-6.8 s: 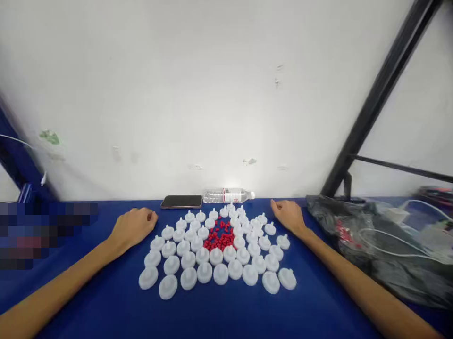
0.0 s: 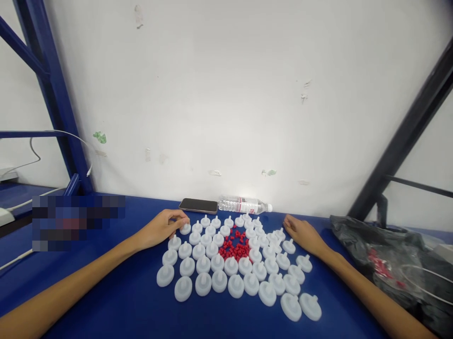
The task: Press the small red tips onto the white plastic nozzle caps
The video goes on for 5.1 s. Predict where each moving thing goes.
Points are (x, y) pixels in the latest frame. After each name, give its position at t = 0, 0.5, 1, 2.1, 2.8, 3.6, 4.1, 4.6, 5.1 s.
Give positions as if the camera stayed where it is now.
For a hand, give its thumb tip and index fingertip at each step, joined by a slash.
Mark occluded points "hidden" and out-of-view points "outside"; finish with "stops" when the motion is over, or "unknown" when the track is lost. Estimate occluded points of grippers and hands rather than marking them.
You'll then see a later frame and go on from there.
white plastic nozzle cap: (185, 228) (174, 214) (167, 213) (169, 210) (172, 211) stops
left hand: (192, 219)/(188, 226) (180, 202)/(179, 209) (178, 205)/(178, 205) (181, 210)/(180, 209) stops

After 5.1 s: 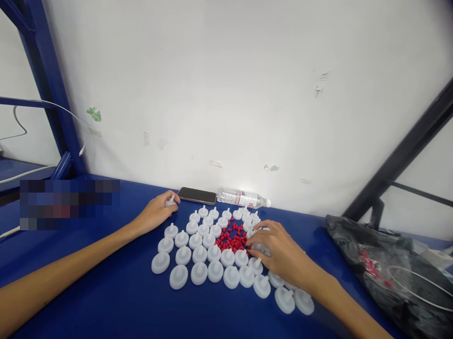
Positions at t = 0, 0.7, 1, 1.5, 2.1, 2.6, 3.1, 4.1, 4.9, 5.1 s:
white plastic nozzle cap: (170, 202) (171, 193) (184, 197) (225, 251) (225, 253) (229, 254) (234, 279) (181, 198) (181, 212) (181, 212)
small red tip: hidden hidden hidden (238, 251) (236, 256) (239, 261) (240, 301) (185, 192) (181, 202) (180, 205)
left hand: (182, 203)/(180, 200) (182, 194)/(181, 189) (189, 200)/(185, 186) (214, 252)/(224, 238) (214, 256)/(224, 239) (212, 262)/(226, 248) (210, 281)/(235, 269) (184, 201)/(183, 194) (173, 224)/(175, 223) (176, 228)/(176, 229)
right hand: (251, 250)/(246, 248) (257, 235)/(246, 233) (262, 237)/(250, 230) (238, 255)/(234, 255) (240, 261)/(236, 263) (236, 265)/(236, 261) (232, 321)/(220, 268) (254, 239)/(246, 236) (249, 253)/(248, 257) (250, 253)/(250, 257)

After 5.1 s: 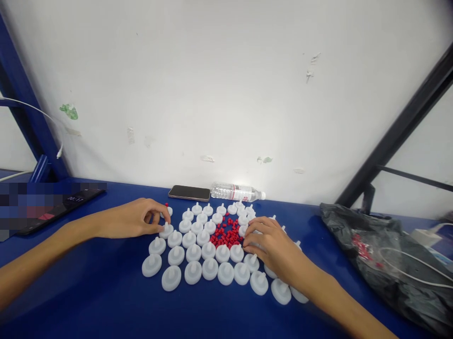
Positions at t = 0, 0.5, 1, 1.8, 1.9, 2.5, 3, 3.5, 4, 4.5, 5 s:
white plastic nozzle cap: (166, 231) (168, 235) (168, 212) (208, 240) (218, 251) (216, 254) (224, 263) (223, 302) (226, 309) (174, 199) hidden
small red tip: hidden hidden (239, 239) (233, 256) (231, 257) (229, 263) (226, 281) (208, 244) (195, 217) (185, 197) hidden
left hand: (167, 229)/(169, 229) (174, 232)/(172, 234) (181, 197)/(185, 203) (203, 249)/(224, 242) (204, 253)/(226, 244) (198, 252)/(226, 237) (199, 266)/(236, 259) (218, 312)/(245, 311) (221, 320)/(243, 311) (176, 205)/(183, 196) unknown
right hand: (246, 247)/(246, 252) (247, 236)/(242, 239) (245, 240)/(242, 240) (233, 262)/(226, 251) (232, 263)/(226, 247) (230, 268)/(225, 250) (225, 289)/(225, 250) outside/(216, 300) outside/(226, 315) (253, 249)/(237, 253) (251, 256)/(241, 268)

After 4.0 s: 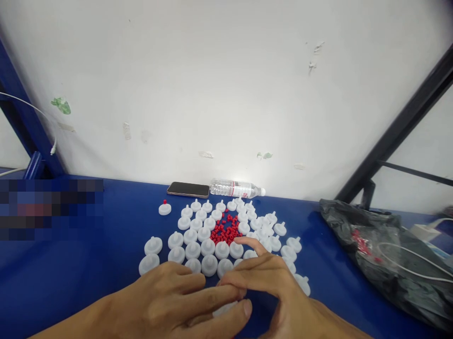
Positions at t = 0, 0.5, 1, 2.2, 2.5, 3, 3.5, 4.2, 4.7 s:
white plastic nozzle cap: (225, 309) (170, 195) hidden hidden (160, 222) stops
white plastic nozzle cap: (154, 246) (154, 246) (154, 246) (158, 244) (167, 232) (194, 225) (215, 246) (216, 250) (221, 256)
small red tip: (193, 214) (183, 193) hidden hidden hidden hidden (161, 213) stops
small red tip: hidden hidden hidden hidden hidden hidden (233, 255) (232, 262) (231, 268)
left hand: (220, 318)/(242, 309) (174, 201)/(181, 192) unknown
right hand: outside/(225, 313) (253, 246)/(236, 250) (251, 253)/(241, 265) (245, 243)/(242, 247) (248, 234)/(245, 236) (245, 241)/(236, 237) (237, 257)/(228, 253) (233, 262)/(225, 257) (229, 275)/(225, 256)

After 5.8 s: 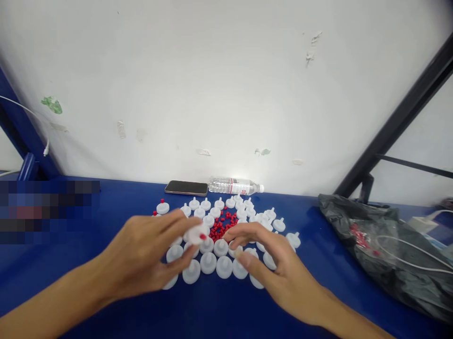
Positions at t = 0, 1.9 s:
white plastic nozzle cap: (197, 234) (144, 241)
left hand: (193, 241)/(202, 224) (176, 250)/(179, 234)
right hand: (234, 261)/(227, 237) (246, 231)/(243, 232)

